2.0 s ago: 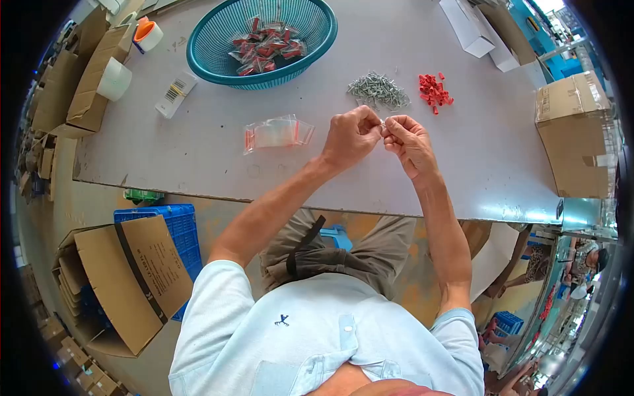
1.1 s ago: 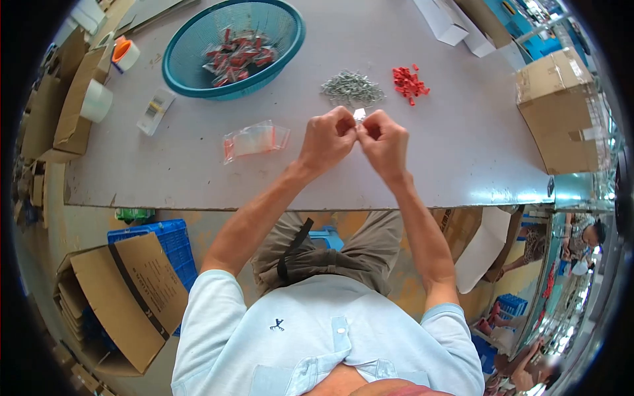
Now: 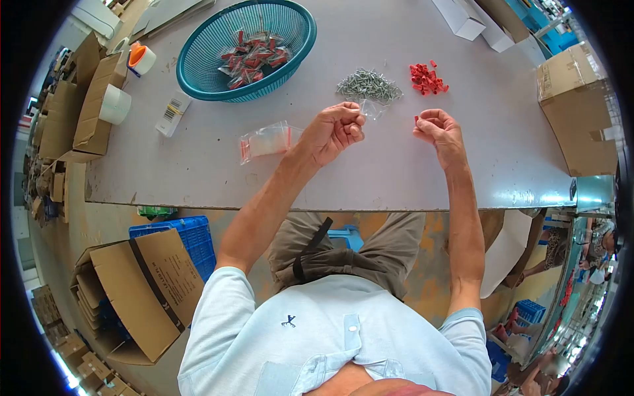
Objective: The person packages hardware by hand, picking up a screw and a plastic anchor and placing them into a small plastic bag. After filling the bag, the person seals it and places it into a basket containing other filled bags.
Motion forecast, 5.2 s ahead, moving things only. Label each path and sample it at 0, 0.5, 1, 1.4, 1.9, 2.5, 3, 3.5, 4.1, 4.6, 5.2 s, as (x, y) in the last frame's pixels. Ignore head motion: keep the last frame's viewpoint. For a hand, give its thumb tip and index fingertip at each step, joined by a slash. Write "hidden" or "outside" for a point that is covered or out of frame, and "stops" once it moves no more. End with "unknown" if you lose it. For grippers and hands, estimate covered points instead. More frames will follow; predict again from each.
small clear zip bag: (371, 111) (372, 113) (378, 129) (381, 131) (382, 129) (377, 123) (378, 131) (383, 134) (387, 145) (381, 148) (373, 139)
red plastic anchor: (417, 119) (382, 126) (380, 127) hidden hidden hidden hidden hidden hidden hidden hidden
left hand: (351, 107)/(354, 107) (364, 117)/(364, 114) (371, 130)/(372, 126) (371, 131)/(372, 126) (375, 129)/(375, 127) (368, 122)/(368, 119) (373, 130)/(373, 126) (376, 129)/(377, 131) (384, 139)/(385, 135) (382, 139)/(383, 135) (362, 130)/(362, 125)
right hand: (421, 118)/(422, 116) (387, 124)/(393, 113) (381, 124)/(380, 123) (392, 129)/(396, 123) (418, 88)/(420, 82) (390, 134)/(393, 122) (383, 126)/(380, 125) (385, 134)/(388, 128) (394, 134)/(393, 136) (390, 138)/(388, 138) (382, 131)/(380, 134)

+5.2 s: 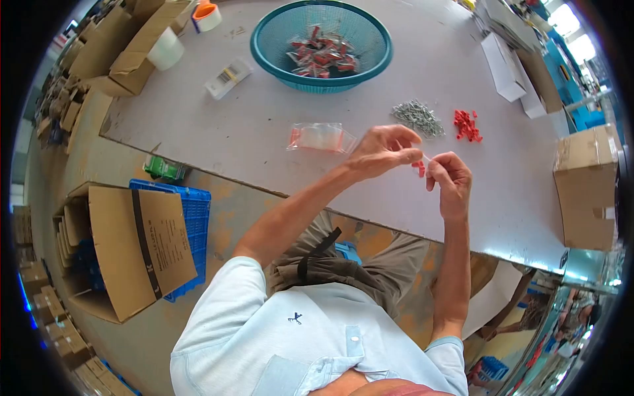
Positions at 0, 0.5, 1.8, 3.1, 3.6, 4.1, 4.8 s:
small clear zip bag: hidden hidden (394, 154) (415, 169) (414, 181) (418, 174) (415, 162)
left hand: (415, 154)/(415, 150) (346, 319)/(364, 326) (384, 155)/(382, 153) (410, 176)/(406, 175) (415, 181)/(412, 177) (410, 172)/(409, 170) (406, 161)/(406, 159)
right hand: (430, 160)/(427, 162) (358, 134)/(359, 121) (397, 160)/(395, 160) (413, 174)/(412, 174) (421, 179)/(414, 173) (418, 179)/(418, 179) (428, 173)/(431, 166)

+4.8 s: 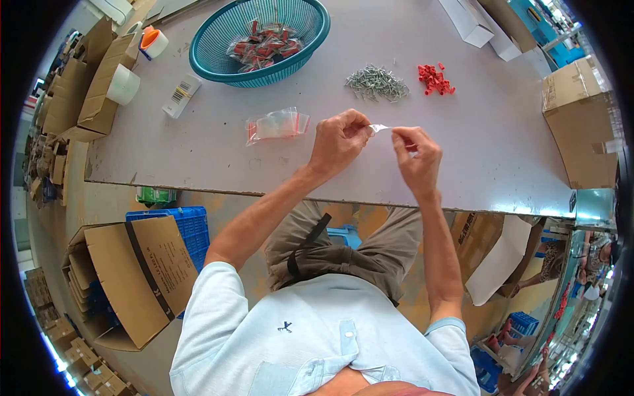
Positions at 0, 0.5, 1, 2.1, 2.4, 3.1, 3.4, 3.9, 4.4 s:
small clear zip bag: (377, 128) (377, 122) (374, 117) (361, 118) (362, 118) (369, 123) stops
left hand: (368, 129)/(367, 127) (367, 123)/(367, 120) (365, 118)/(364, 115) (355, 111)/(355, 112) (358, 114)/(359, 115) (363, 118)/(364, 119) stops
right hand: (395, 136)/(396, 128) (390, 89)/(392, 75) (387, 83)/(386, 82) (368, 112)/(366, 107) (369, 117)/(368, 113) (374, 115)/(374, 114) (373, 117)/(372, 117) (375, 121)/(376, 122) (378, 122)/(378, 119)

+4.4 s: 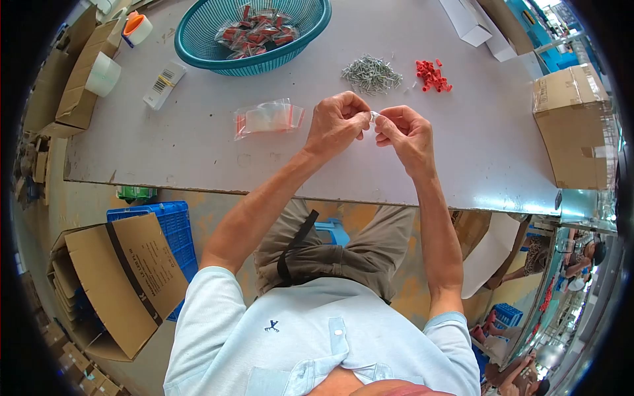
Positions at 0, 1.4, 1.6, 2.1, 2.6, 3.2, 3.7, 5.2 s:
small clear zip bag: (373, 118) (371, 113) (373, 116) (375, 121) (375, 118) (375, 119) (375, 118) (379, 138)
left hand: (366, 115)/(368, 115) (364, 112)/(362, 110) (367, 114)/(365, 112) (374, 121)/(373, 119) (367, 116)/(368, 115) (367, 116)/(367, 116) (367, 117)/(366, 115) (375, 122)/(373, 128)
right hand: (379, 118)/(378, 115) (388, 121)/(388, 112) (378, 114)/(380, 105) (376, 119)/(380, 118) (447, 99)/(451, 94) (454, 99)/(456, 99) (379, 119)/(386, 116) (388, 128)/(388, 128)

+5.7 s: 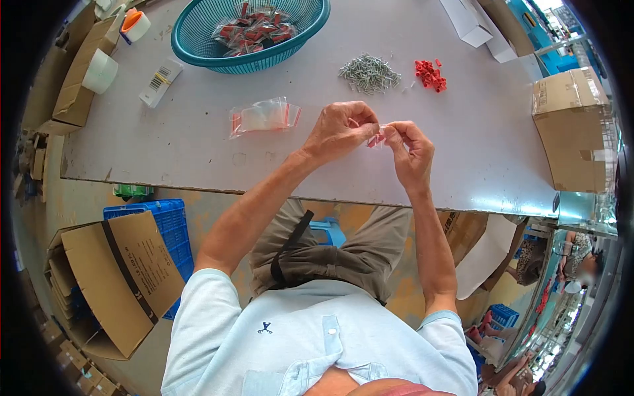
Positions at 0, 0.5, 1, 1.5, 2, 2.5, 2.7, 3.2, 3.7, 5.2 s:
small clear zip bag: (376, 137) (377, 141) (377, 136) (377, 114) hidden hidden hidden hidden hidden hidden
small clear zip bag: hidden hidden hidden hidden hidden (297, 111) (305, 114) (343, 125) (367, 130) (374, 148)
left hand: (378, 130)/(378, 126) (378, 136)/(376, 132) (372, 130)/(374, 127) (354, 108)/(351, 107) (286, 156)/(286, 147) (287, 148)/(286, 127) (286, 146)/(284, 127) (335, 135)/(332, 127) (353, 133)/(349, 133) (371, 151)/(374, 150)
right hand: (388, 128)/(387, 128) (384, 134)/(384, 133) (388, 131)/(389, 129) (394, 107)/(390, 107) (307, 106)/(306, 91) (313, 111)/(311, 106) (318, 114)/(320, 110) (345, 128)/(348, 133) (370, 141)/(374, 143) (382, 149)/(375, 146)

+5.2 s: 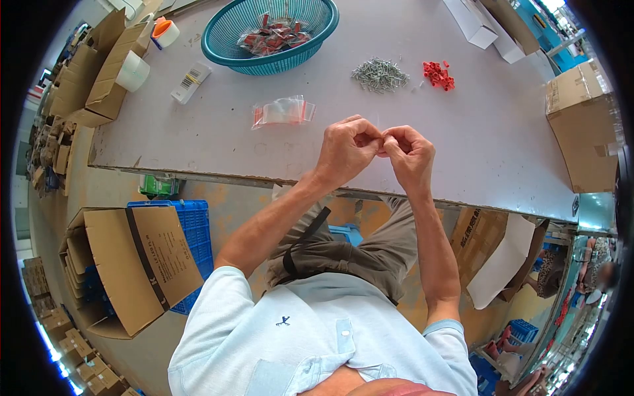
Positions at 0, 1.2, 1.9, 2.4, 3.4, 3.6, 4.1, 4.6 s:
small clear zip bag: (381, 137) (380, 113) (376, 104) (375, 104) (364, 100) stops
left hand: (379, 139)/(381, 137) (372, 112)/(370, 110) (368, 105)/(367, 103) (366, 104)/(366, 103) (356, 97)/(355, 98) (357, 98)/(355, 99) (359, 101)/(361, 104) (359, 100)/(361, 100)
right hand: (389, 137)/(383, 135) (402, 106)/(403, 94) (380, 75)/(381, 74) (381, 82)/(381, 77) (374, 94)/(372, 92) (367, 96)/(367, 91) (369, 106)/(369, 103) (367, 104)/(368, 102)

